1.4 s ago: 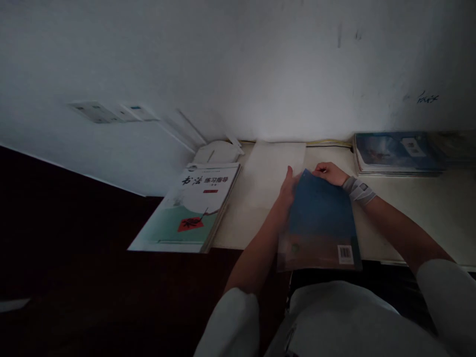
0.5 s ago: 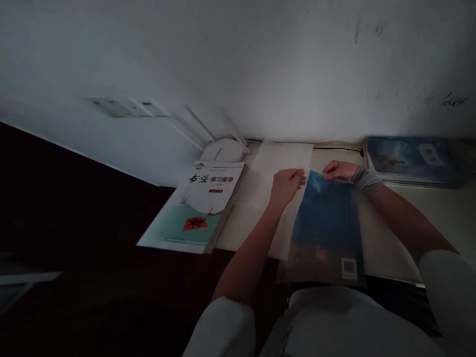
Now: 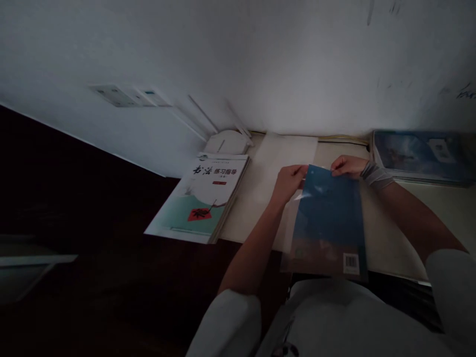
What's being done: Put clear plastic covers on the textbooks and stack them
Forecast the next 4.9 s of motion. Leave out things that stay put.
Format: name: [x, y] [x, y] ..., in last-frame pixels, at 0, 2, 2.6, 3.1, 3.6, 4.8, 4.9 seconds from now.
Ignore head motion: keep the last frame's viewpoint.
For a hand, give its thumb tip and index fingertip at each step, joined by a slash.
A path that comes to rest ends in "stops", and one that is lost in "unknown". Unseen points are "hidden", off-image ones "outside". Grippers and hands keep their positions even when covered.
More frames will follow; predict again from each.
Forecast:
blue math textbook: [328, 222] [365, 228] [372, 230] [373, 236] [372, 221] [366, 215] [366, 216]
clear plastic book cover: [321, 222] [402, 228] [415, 233] [416, 220] [389, 184] [375, 176] [375, 177]
left hand: [310, 168]/[312, 174] [394, 255]/[399, 232] [387, 220]/[380, 192] [365, 188]/[364, 184] [347, 184]/[336, 184] [338, 178]/[333, 177] [339, 179]/[334, 177]
right hand: [329, 176]/[329, 177] [456, 220]/[436, 200] [435, 225]/[438, 205] [447, 209]/[444, 181] [409, 161]/[399, 143] [421, 204]/[417, 206] [422, 200]/[417, 204]

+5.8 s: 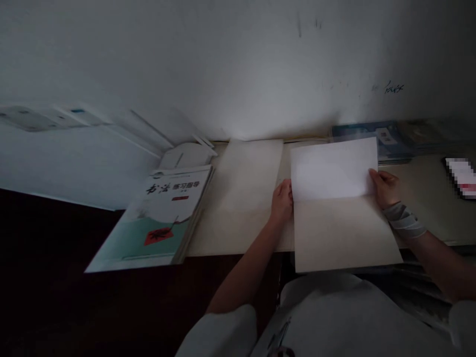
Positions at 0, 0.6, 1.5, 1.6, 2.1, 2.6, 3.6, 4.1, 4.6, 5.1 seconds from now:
blue math textbook: [337, 202] [339, 201] [337, 205] [337, 206] [339, 204] [337, 201] [337, 203] [338, 196] [341, 220] [340, 217]
clear plastic book cover: [333, 169] [335, 167] [330, 175] [330, 173] [336, 171] [333, 169] [333, 173] [336, 164] [341, 218] [340, 217]
left hand: [291, 179]/[294, 189] [293, 193]/[297, 194] [303, 190]/[301, 189] [303, 193]/[302, 190] [303, 188]/[300, 189] [303, 184]/[300, 183] [301, 185]/[300, 184] [303, 183]/[300, 180] [296, 213]/[305, 210] [291, 207]/[294, 198]
right hand: [370, 170]/[373, 181] [372, 170]/[372, 177] [372, 170]/[376, 184] [371, 170]/[374, 182] [373, 186]/[372, 181] [377, 177]/[380, 175] [376, 192]/[380, 192] [373, 180]/[379, 180] [370, 208]/[359, 202] [340, 231]/[327, 212]

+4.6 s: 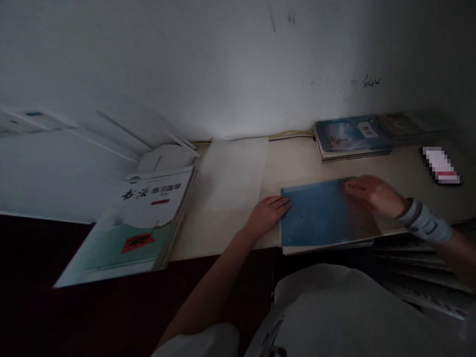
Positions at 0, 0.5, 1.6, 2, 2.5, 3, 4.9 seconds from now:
blue math textbook: [327, 213] [326, 210] [325, 207] [312, 158] [321, 192] [351, 196] [335, 207]
clear plastic book cover: [327, 211] [326, 210] [325, 206] [311, 154] [314, 194] [338, 196] [307, 229]
left hand: [283, 210]/[292, 207] [277, 204]/[280, 195] [294, 181]/[290, 179] [228, 182]/[252, 155] [288, 184]/[293, 192] [360, 159]/[348, 172] unknown
right hand: [354, 199]/[343, 195] [327, 224]/[313, 207] [322, 187]/[323, 179] [348, 148]/[344, 145] [337, 169]/[334, 168] unknown

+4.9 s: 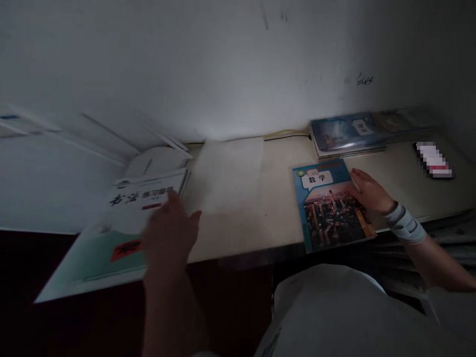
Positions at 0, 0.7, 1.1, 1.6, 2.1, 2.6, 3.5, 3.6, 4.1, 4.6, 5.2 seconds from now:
blue math textbook: [332, 204] [331, 201] [332, 201] [318, 205] [326, 209] [326, 208] [321, 210] [319, 211] [313, 208] [309, 208] [308, 207]
clear plastic book cover: [305, 228] [294, 228] [294, 228] [265, 222] [283, 217] [280, 217] [273, 213] [273, 214] [272, 216] [264, 217] [262, 219]
right hand: [341, 189]/[339, 176] [352, 188]/[348, 178] [355, 186]/[351, 178] [292, 186]/[287, 155] [298, 212]/[287, 194] [299, 213]/[292, 198] [285, 220]/[281, 205] [284, 221]/[281, 207] [268, 198]/[267, 192] [294, 257]/[286, 254] [285, 250]/[279, 243]

